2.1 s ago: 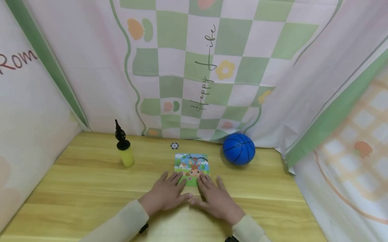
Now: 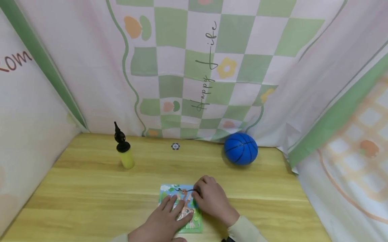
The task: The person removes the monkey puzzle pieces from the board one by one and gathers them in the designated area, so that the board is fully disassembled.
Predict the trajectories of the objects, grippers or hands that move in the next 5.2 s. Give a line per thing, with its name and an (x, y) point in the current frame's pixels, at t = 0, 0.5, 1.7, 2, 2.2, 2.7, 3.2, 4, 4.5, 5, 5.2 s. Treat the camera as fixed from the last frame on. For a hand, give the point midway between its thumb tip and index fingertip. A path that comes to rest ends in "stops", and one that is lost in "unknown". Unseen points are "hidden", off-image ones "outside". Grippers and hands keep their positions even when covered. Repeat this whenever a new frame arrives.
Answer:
blue corner puzzle piece with branch: (193, 192) (195, 193) (254, 189) stops
blue puzzle piece with monkey tail: (181, 191) (181, 191) (181, 191) (181, 191) (181, 191) (181, 191) (181, 191) (180, 191) (180, 191) (196, 183) (227, 185)
right hand: (202, 191) (202, 191) (266, 183) (266, 184) (266, 183) (210, 189) (191, 191) (189, 190) (190, 189) (210, 179) (235, 181)

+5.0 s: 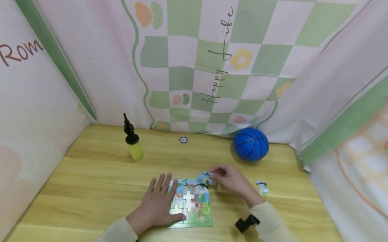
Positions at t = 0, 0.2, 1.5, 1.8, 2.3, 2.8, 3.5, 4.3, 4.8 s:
monkey puzzle board: (190, 202) (190, 202) (190, 202) (190, 202) (190, 202) (188, 203) (182, 199) (182, 195) (181, 195)
blue puzzle piece with monkey tail: (205, 179) (236, 182) (238, 185) stops
corner puzzle piece with leaves and cloud: (179, 185) (179, 185) (179, 185) (177, 185) (177, 186) (210, 184) (217, 184) stops
green puzzle piece with monkey eye and ear: (203, 200) (203, 200) (203, 200) (203, 200) (203, 200) (203, 200) (203, 200) (203, 200) (193, 193)
right hand: (219, 175) (245, 178) (189, 186) (187, 187) (188, 183) (220, 177) (228, 179) (205, 196) (201, 192)

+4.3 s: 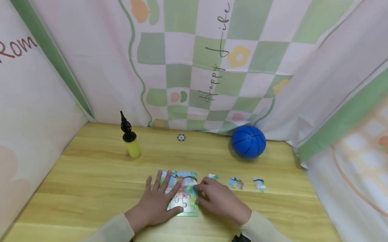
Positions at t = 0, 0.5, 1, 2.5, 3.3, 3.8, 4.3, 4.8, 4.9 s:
green puzzle piece with monkey eye and ear: (192, 191) (191, 190) (192, 190) (265, 206) stops
orange puzzle piece with monkey face: (181, 191) (181, 191) (181, 191) (178, 191) (178, 195) (228, 202) (243, 207) stops
left hand: (190, 194) (190, 189) (191, 191) (180, 187) unknown
right hand: (203, 193) (199, 190) (205, 182) (187, 186) (186, 182) (235, 193) (250, 198) (214, 190) (201, 190)

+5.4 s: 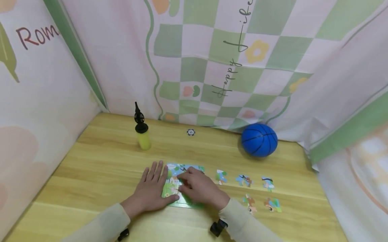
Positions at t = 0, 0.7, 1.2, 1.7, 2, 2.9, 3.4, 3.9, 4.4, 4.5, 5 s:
green puzzle piece with small house: (173, 183) (199, 181) (222, 200) hidden hidden hidden (223, 200) stops
green corner puzzle piece with monkey arm: (198, 200) (198, 200) (198, 200) (198, 200) (198, 199) (206, 202) (280, 235) stops
left hand: (180, 180) (180, 180) (195, 185) stops
right hand: (186, 182) (211, 180) (229, 192) (206, 194) (204, 195) (216, 195) (286, 224) (287, 221) (227, 197) (211, 195) (196, 198)

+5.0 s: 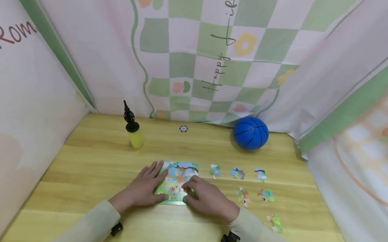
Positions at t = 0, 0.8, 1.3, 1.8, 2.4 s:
green puzzle piece with pink cheek: (178, 196) (243, 221) (248, 225) hidden hidden
right hand: (191, 193) (254, 215) (254, 203) (182, 190) (173, 186)

